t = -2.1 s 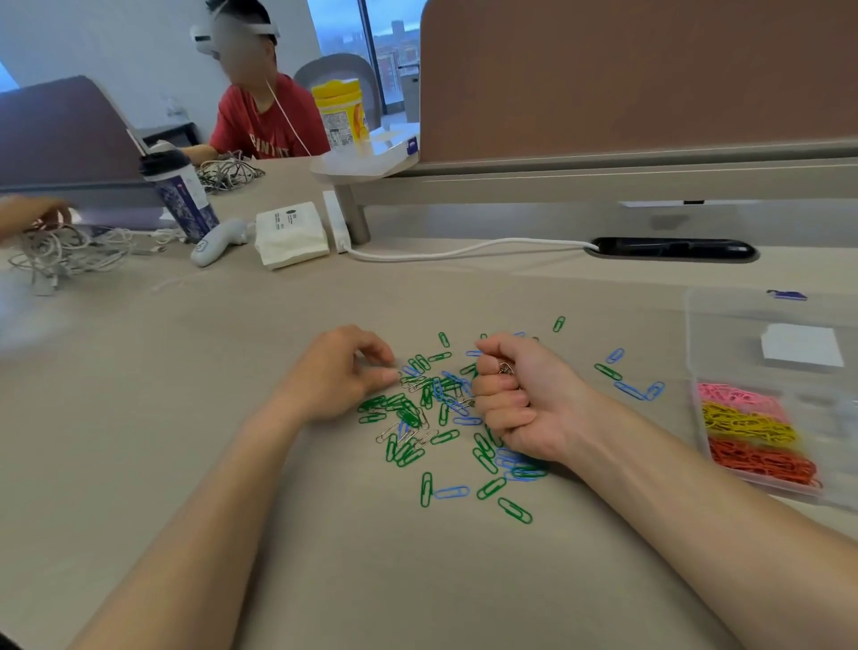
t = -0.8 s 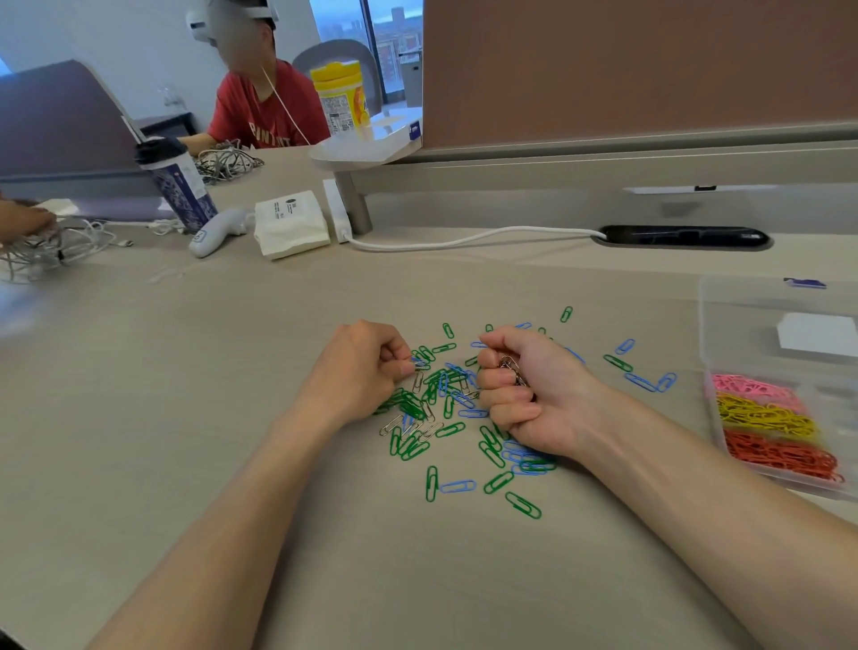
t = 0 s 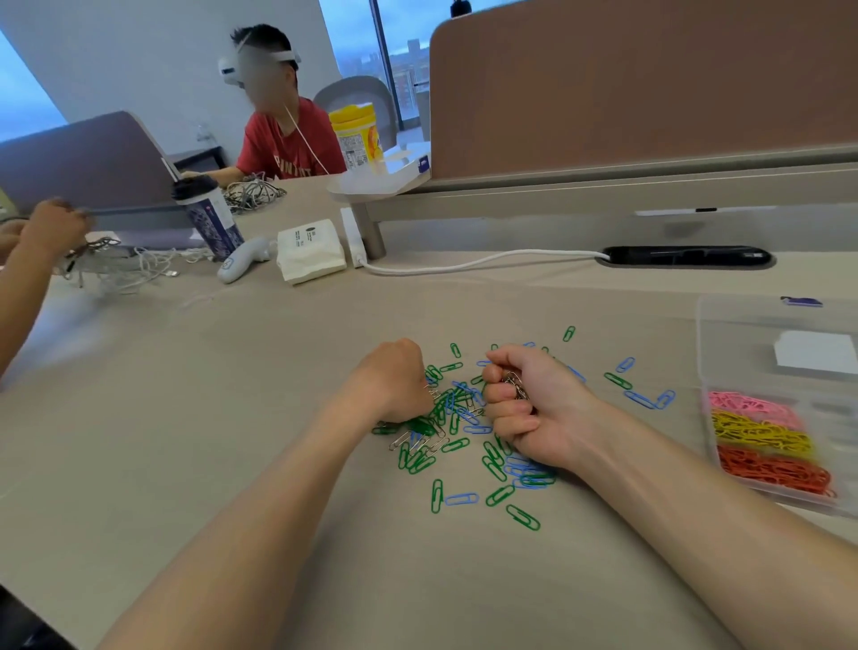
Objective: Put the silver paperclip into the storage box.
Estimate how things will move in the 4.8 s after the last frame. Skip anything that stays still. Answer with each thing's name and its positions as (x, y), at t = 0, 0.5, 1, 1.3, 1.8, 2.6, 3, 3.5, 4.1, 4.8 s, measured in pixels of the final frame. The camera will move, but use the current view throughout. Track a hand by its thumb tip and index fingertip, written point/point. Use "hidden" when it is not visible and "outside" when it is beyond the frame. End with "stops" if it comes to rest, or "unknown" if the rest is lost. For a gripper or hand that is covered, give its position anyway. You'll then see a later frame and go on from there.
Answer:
bunch of silver paperclips: (516, 383) (506, 396) (507, 386) (512, 390) (511, 388) (494, 402) (506, 388) (506, 391) (493, 410) (492, 414)
left hand: (418, 395)/(413, 397) (483, 378)/(482, 377) (418, 383)/(401, 382) (408, 439)/(395, 443) (379, 423)/(393, 422) (459, 385)/(458, 386) (448, 442)/(416, 439) (420, 424)/(416, 431) (461, 383)/(466, 377) (493, 394)/(495, 381)
right hand: (483, 359)/(496, 374) (478, 361)/(467, 380) (470, 366)/(496, 377) (471, 364)/(505, 379) (474, 365)/(499, 378) (463, 374)/(459, 397) (474, 375)/(491, 380) (476, 370)/(483, 382) (462, 373)/(454, 410) (458, 376)/(466, 397)

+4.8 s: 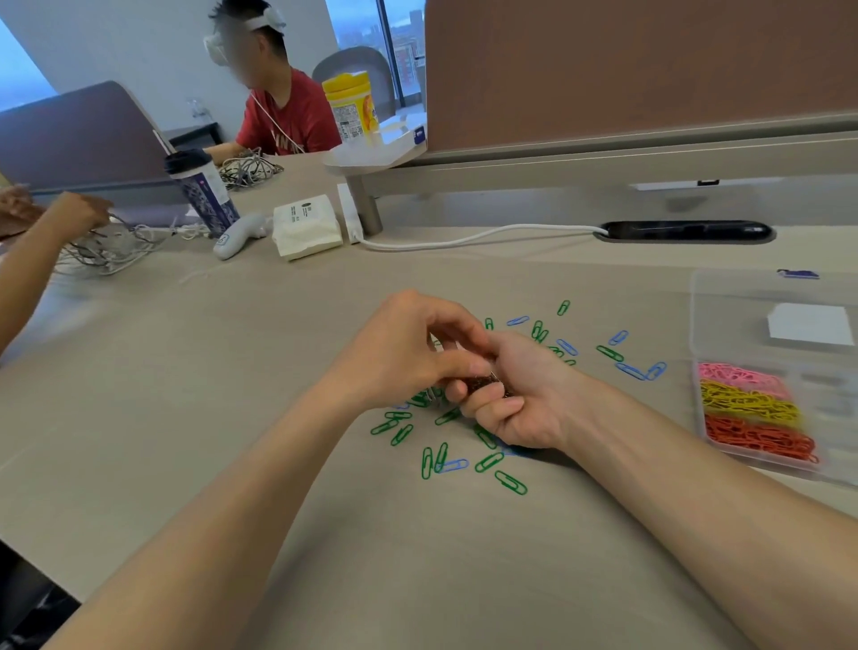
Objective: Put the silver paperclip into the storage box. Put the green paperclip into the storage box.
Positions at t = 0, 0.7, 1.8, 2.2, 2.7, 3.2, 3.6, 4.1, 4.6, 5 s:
bunch of silver paperclips: (483, 383) (509, 356) (501, 371) (501, 372) (563, 382) (676, 398) (781, 414) outside outside outside
left hand: (484, 363)/(486, 350) (426, 395)/(426, 394) (440, 357)/(459, 343) (432, 353)/(444, 341) (546, 364)/(565, 334) (786, 422)/(747, 386) (789, 454)/(752, 411) (783, 452)/(746, 409) stops
right hand: (449, 347)/(456, 366) (474, 334)/(494, 345) (464, 343)/(452, 372) (464, 344)/(445, 376) (529, 332)/(519, 369) outside outside outside outside outside

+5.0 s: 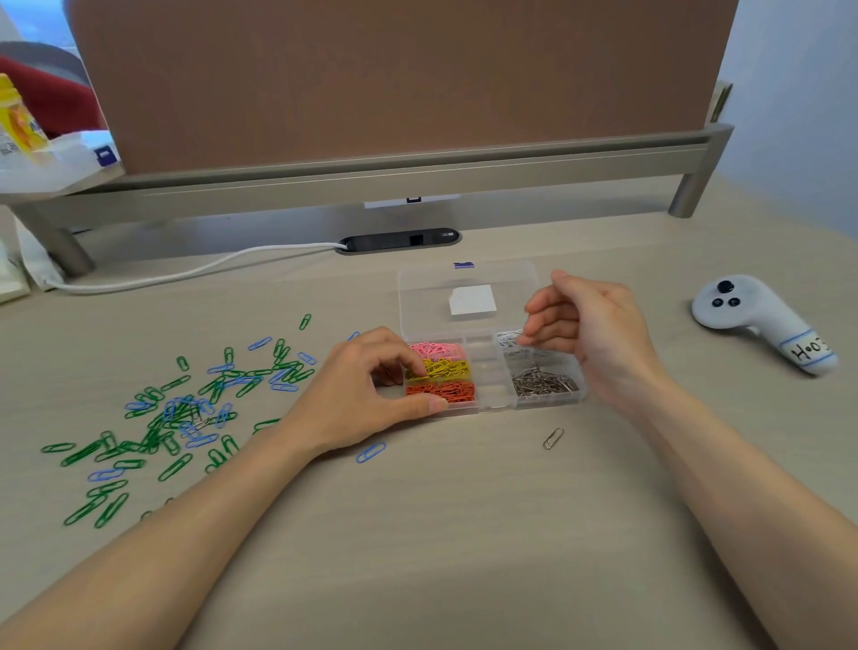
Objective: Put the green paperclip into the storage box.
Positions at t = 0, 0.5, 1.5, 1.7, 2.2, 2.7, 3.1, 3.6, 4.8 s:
silver paperclip: (552, 438) (552, 438) (552, 438) (552, 438) (554, 437) (554, 385) hidden hidden hidden
left hand: (445, 401)/(428, 377) (444, 402)/(427, 376) (448, 402)/(428, 378) (447, 401)/(429, 377) (447, 401)/(427, 376) (445, 403)/(431, 375) (214, 333)/(206, 336) (205, 434)/(194, 429) (115, 398)/(114, 404)
right hand: (550, 272)/(528, 309) (541, 366)/(533, 370) (540, 369)/(537, 376) (541, 370)/(538, 366) (551, 452)/(547, 430) (553, 382)/(571, 388) (386, 365)/(391, 367) (206, 419)/(208, 407) (209, 379)/(210, 387)

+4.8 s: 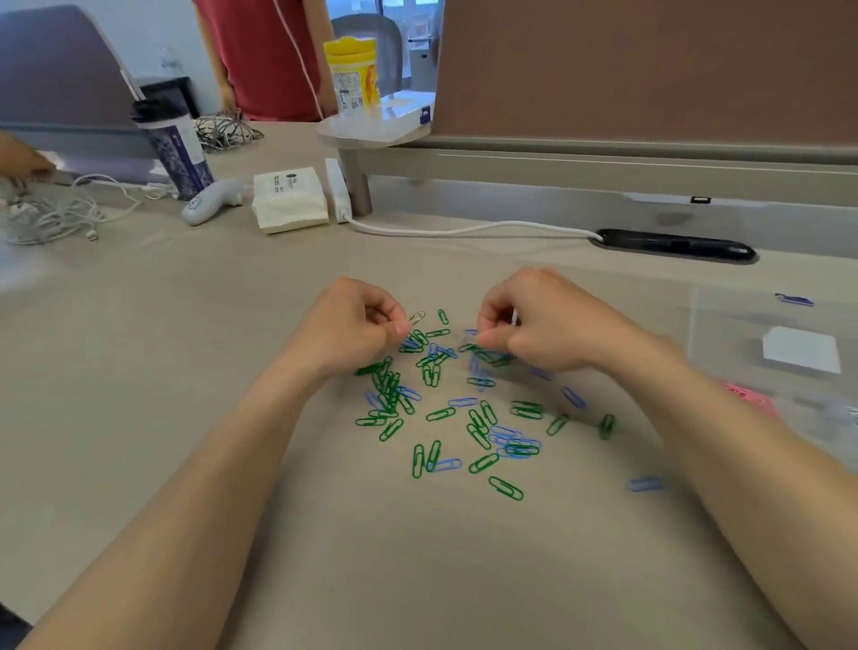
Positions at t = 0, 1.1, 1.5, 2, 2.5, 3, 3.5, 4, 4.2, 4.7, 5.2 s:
green paperclips: (527, 410) (527, 410) (527, 410) (527, 410) (537, 402) (563, 419) (638, 389) outside outside (827, 423) hidden
green paperclips: hidden hidden hidden hidden (624, 326) (597, 426) (736, 377) outside outside outside hidden
left hand: (400, 328)/(403, 334) outside (535, 316)/(528, 314) (503, 385)/(495, 370) (523, 396)/(529, 397) (555, 421)/(558, 408) (606, 381)/(611, 392) outside outside (793, 381)/(826, 378) (522, 325)/(523, 324)
right hand: (482, 338)/(490, 347) outside (684, 374)/(684, 374) (592, 358)/(599, 358) (634, 328)/(616, 335) (601, 424)/(591, 415) (759, 380)/(770, 393) outside outside outside (616, 352)/(610, 347)

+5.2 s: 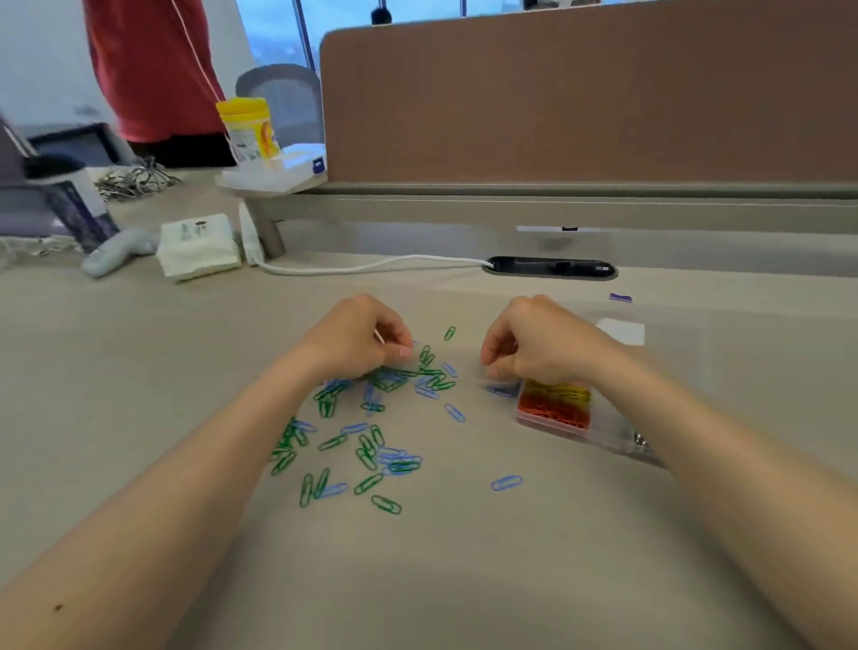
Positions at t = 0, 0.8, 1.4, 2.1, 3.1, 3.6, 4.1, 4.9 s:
small bunch of green paperclips: hidden (429, 384) (438, 383) (457, 333) (471, 319) (501, 307) (588, 338) (677, 404)
green paperclips: hidden hidden hidden (418, 344) (439, 351) (462, 355) (484, 359) (663, 401)
left hand: (412, 354)/(411, 353) (406, 381)/(409, 376) (412, 359)/(419, 360) (404, 350)/(408, 355) (450, 364)/(431, 351) (430, 353)/(426, 360) (474, 358)/(479, 351) (652, 405)/(657, 392)
right hand: (491, 371)/(486, 367) (446, 377)/(440, 375) (451, 370)/(446, 362) (473, 339)/(475, 345) (478, 324)/(480, 332) (511, 312)/(513, 318) (596, 345)/(602, 351) (689, 418)/(694, 407)

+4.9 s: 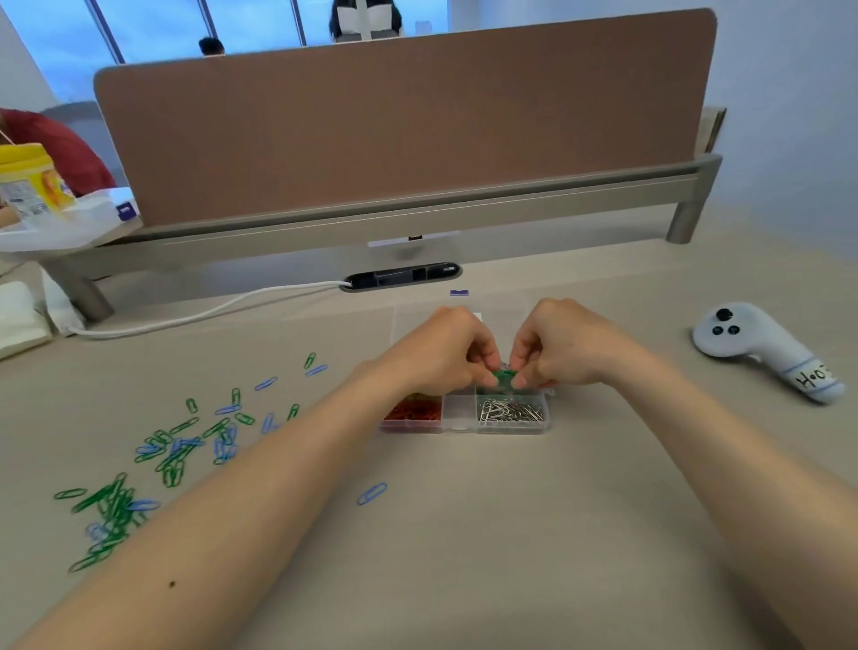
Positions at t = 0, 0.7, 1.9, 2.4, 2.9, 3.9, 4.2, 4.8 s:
green paperclip: hidden hidden (224, 386) (215, 390) (185, 412) (224, 378) hidden hidden
handful of green paperclips: hidden hidden hidden hidden hidden (244, 397) (251, 388) (264, 371)
left hand: (491, 382)/(493, 370) (315, 375)/(304, 373) (227, 398)/(238, 380) (216, 399)/(214, 396) (190, 419)/(183, 414) (232, 386)/(228, 383) (207, 374)/(199, 369) (216, 420)/(208, 414)
right hand: (519, 386)/(518, 376) (403, 361)/(404, 360) (294, 339)/(284, 349) (265, 400)/(260, 402) (250, 414)/(249, 408) (228, 368)/(207, 386) (223, 377)/(227, 380) (244, 352)/(225, 368)

